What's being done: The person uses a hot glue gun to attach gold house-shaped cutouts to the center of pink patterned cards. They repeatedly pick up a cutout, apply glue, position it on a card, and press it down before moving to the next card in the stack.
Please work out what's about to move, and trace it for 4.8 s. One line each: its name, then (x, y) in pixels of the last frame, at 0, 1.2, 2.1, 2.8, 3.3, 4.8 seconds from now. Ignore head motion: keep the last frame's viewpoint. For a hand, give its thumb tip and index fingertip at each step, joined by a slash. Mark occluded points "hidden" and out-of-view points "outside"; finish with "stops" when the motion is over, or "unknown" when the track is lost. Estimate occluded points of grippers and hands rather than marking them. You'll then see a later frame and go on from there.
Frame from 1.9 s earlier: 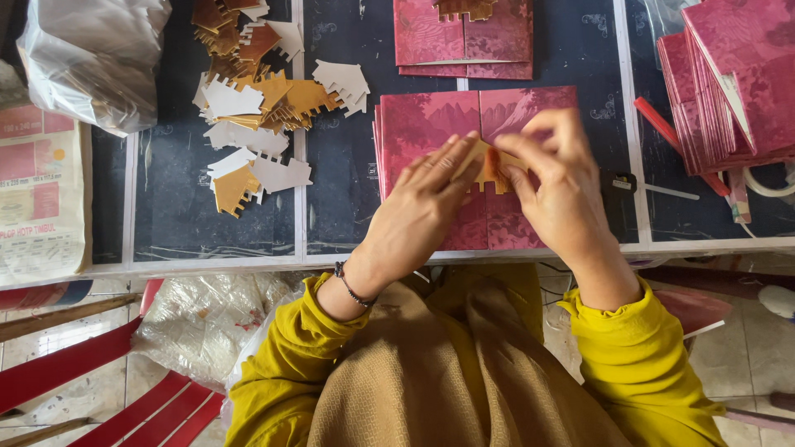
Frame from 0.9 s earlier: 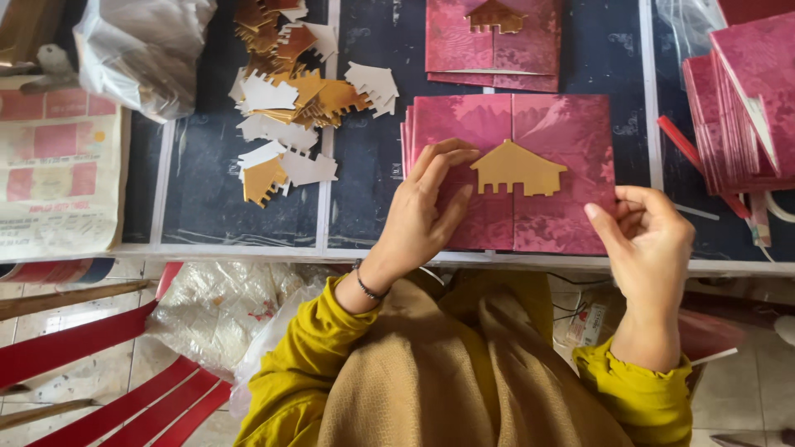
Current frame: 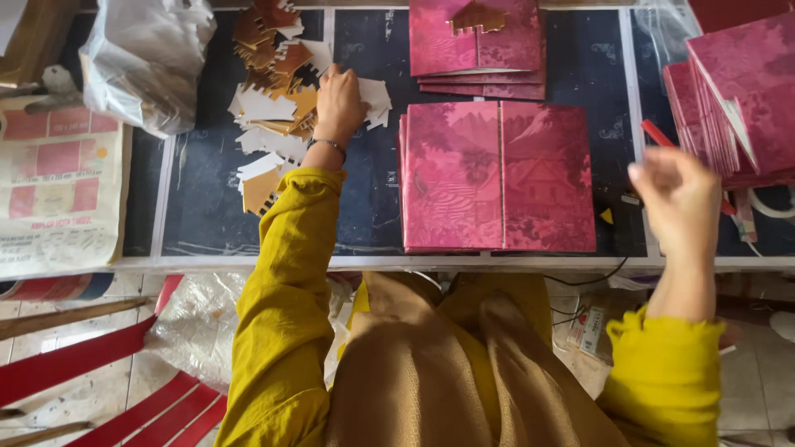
black hot glue gun: (620, 209) (632, 245) (580, 230) (594, 209) (595, 230) hidden
gold house-shaped cutout: (364, 98) (513, 174) (498, 176) (493, 179) (494, 170) (573, 152)
left hand: (366, 106)/(352, 87) (489, 192)/(484, 180) (474, 196)/(473, 178) (471, 199)/(469, 182) (469, 193)/(462, 180) (535, 272)/(534, 239)
right hand: (634, 171)/(643, 154) (607, 260)/(604, 259) (565, 235)/(581, 236) (575, 209)/(591, 217) (578, 242)/(599, 237) (616, 186)/(612, 189)

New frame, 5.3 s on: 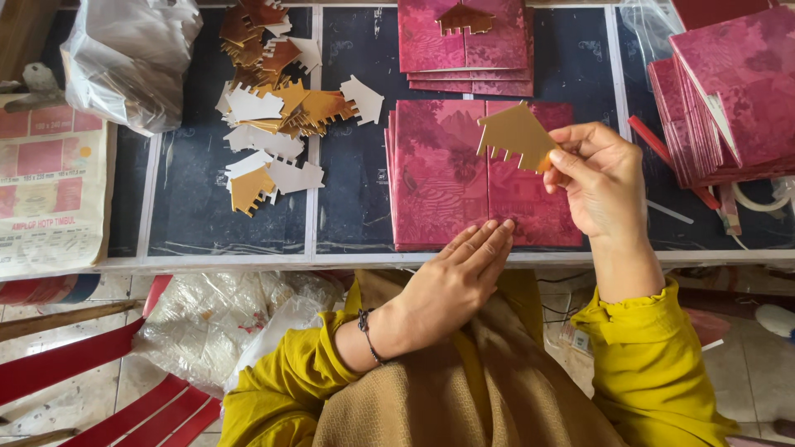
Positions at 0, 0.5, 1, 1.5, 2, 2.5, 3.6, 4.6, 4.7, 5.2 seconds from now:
black hot glue gun: hidden (625, 191) (625, 191) (625, 191) (625, 191) (625, 191) hidden (609, 204) (608, 201) (693, 211)
pink patterned card: (487, 173) (487, 173) (487, 173) (487, 173) (487, 173) (487, 173) (488, 166) (469, 27) stops
gold house-shaped cutout: (517, 135) (493, 164) (492, 167) (490, 170) (488, 170) (501, 173) (488, 164) (471, 24) stops
gold house-shaped cutout: (361, 99) (361, 99) (361, 99) (361, 99) (361, 99) (361, 99) (361, 99) (347, 91) (337, 80) (454, 153)
left hand: (486, 269)/(513, 239) (493, 294)/(513, 245) (465, 189)/(458, 149) (464, 192)/(459, 164) (464, 192)/(459, 164) (499, 253)/(495, 168) (430, 181)/(443, 167) (342, 85)/(336, 62) (326, 67)/(318, 53) (436, 174)/(432, 166)
right hand: (550, 154)/(554, 139) (525, 162)/(529, 153) (524, 169)/(526, 159) (516, 172)/(518, 158) (512, 176)/(515, 163) (519, 176)/(516, 164) (574, 205)/(570, 207) (586, 238)/(615, 240) (592, 226)/(620, 226) (649, 241)/(657, 229)

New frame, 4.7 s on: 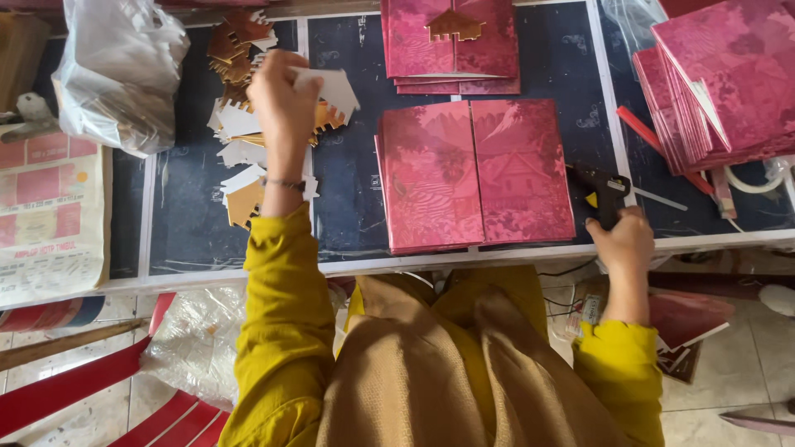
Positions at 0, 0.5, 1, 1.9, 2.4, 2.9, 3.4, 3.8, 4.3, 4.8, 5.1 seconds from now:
black hot glue gun: (604, 194) (687, 201) (553, 219) (538, 216) (554, 204) (629, 198) (608, 191) stops
gold house-shaped cutout: (325, 92) (443, 159) (477, 186) (463, 180) (463, 180) (459, 175) (443, 172) (494, 176) (490, 148) (483, 169) (481, 169)
left hand: (314, 80)/(305, 67) (427, 181)/(423, 173) (468, 205)/(459, 193) (452, 198)/(444, 189) (449, 198)/(441, 191) (445, 195)/(433, 195) (448, 199)/(425, 207) (509, 222)/(497, 222) (484, 302)/(502, 234) (448, 210)/(449, 193) (456, 197)/(449, 165)
right hand: (590, 219)/(618, 218) (645, 233)/(652, 221) (538, 230)/(541, 241) (528, 222)/(539, 224) (542, 215)/(548, 231) (615, 211)/(604, 212) (624, 194)/(628, 186) (499, 214)/(511, 217) (517, 156)/(525, 146) (506, 167)/(512, 154) (504, 171)/(510, 158)

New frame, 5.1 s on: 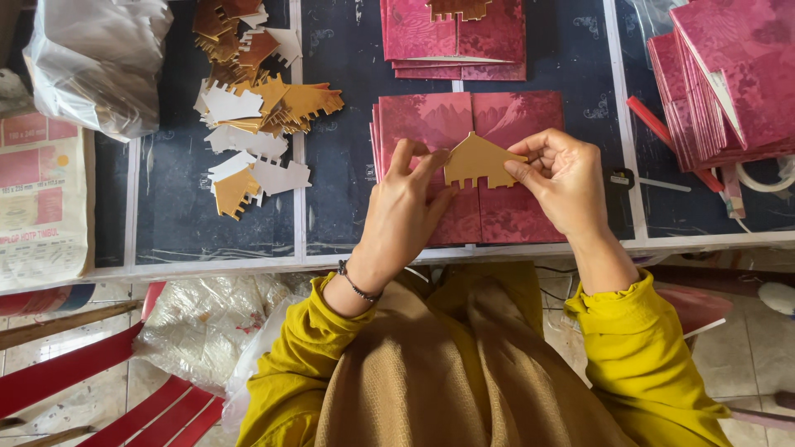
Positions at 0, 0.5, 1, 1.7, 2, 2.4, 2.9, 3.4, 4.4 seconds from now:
pink patterned card: (473, 166) (473, 166) (473, 166) (473, 166) (473, 166) (473, 166) (476, 160) (466, 4) (451, 7)
gold house-shaped cutout: (479, 161) (474, 165) (473, 165) (485, 167) (485, 169) (487, 164) (480, 153) (471, 101) outside
gold house-shaped cutout: (234, 104) (234, 104) (234, 104) (234, 104) (234, 104) (234, 104) (234, 104) (234, 104) (308, 160)
left hand: (452, 192)/(446, 158) (449, 192)/(445, 160) (449, 190)/(445, 160) (491, 262)/(481, 160) (492, 267)/(479, 159) (487, 255)/(480, 161) (386, 175)/(397, 165) (214, 102)/(203, 79) (312, 164)/(310, 142)
right hand: (503, 164)/(510, 150) (495, 168)/(499, 151) (495, 166)/(497, 153) (497, 173)/(481, 159) (496, 176)/(478, 162) (509, 195)/(485, 170) (564, 199)/(558, 188) (611, 40)/(621, 15) (601, 202)/(605, 198)

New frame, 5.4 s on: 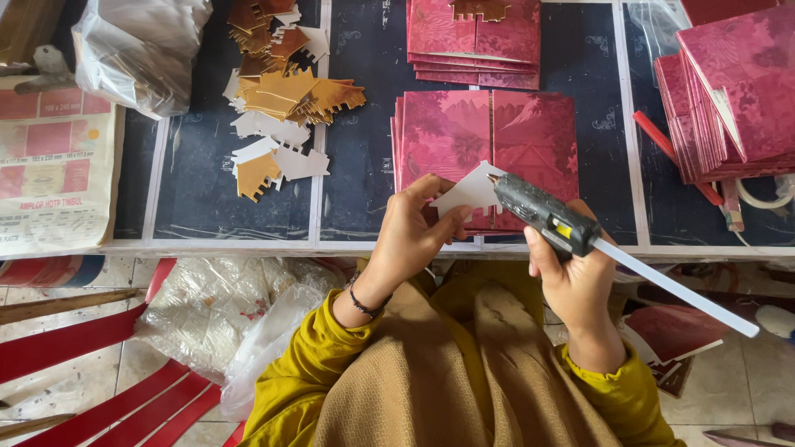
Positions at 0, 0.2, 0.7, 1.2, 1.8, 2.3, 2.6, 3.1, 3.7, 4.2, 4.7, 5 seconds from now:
black hot glue gun: (547, 215) (537, 213) (550, 202) (558, 201) (643, 186) (619, 178) stops
gold house-shaped cutout: (472, 190) (471, 182) (468, 179) (469, 175) (439, 147) (447, 151) (516, 168) (526, 127) (497, 158) (495, 156) stops
left hand: (468, 214)/(465, 202) (464, 204)/(460, 191) (463, 202)/(459, 192) (463, 197)/(459, 189) (429, 170)/(436, 162) (450, 178)/(449, 156) (510, 203)/(503, 191) (499, 282)/(531, 229) (510, 254)/(516, 234) (467, 176)/(462, 149) stops
right hand: (528, 225)/(535, 229) (524, 225)/(531, 230) (533, 213)/(537, 224) (541, 210)/(543, 221) (648, 196)/(629, 211) (635, 190)/(635, 191) (511, 203)/(522, 203) (557, 141)/(561, 130) (530, 158)/(529, 148) (523, 160)/(518, 149) (515, 160)/(512, 153) (513, 158)/(509, 154)

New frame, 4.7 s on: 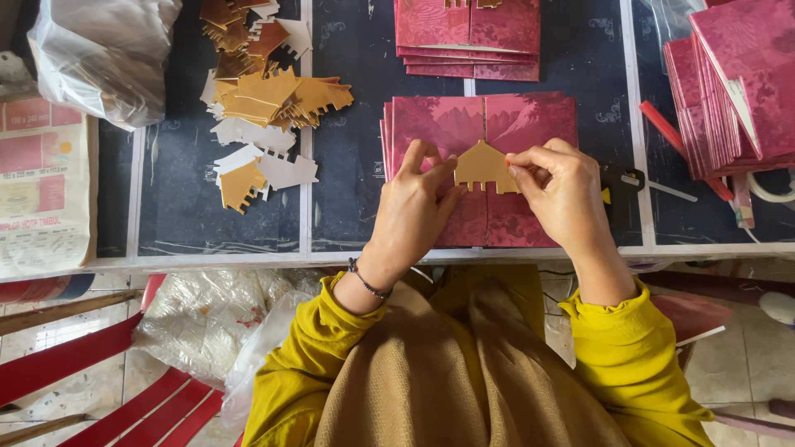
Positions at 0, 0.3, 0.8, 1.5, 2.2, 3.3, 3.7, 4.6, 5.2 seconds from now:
left hand: (462, 191)/(456, 161) (462, 191)/(455, 162) (462, 190)/(455, 163) (503, 253)/(490, 160) (497, 251)/(492, 162) (469, 85)/(450, 111) (468, 97)/(455, 116) (489, 100)/(472, 92) (468, 260)/(456, 171)
right hand: (513, 169)/(509, 162) (510, 167)/(505, 164) (510, 169)/(505, 165) (511, 172)/(506, 168) (510, 179)/(503, 161) (496, 82)/(522, 108) (490, 90)/(512, 113) (497, 93)/(513, 104) (518, 253)/(534, 193)

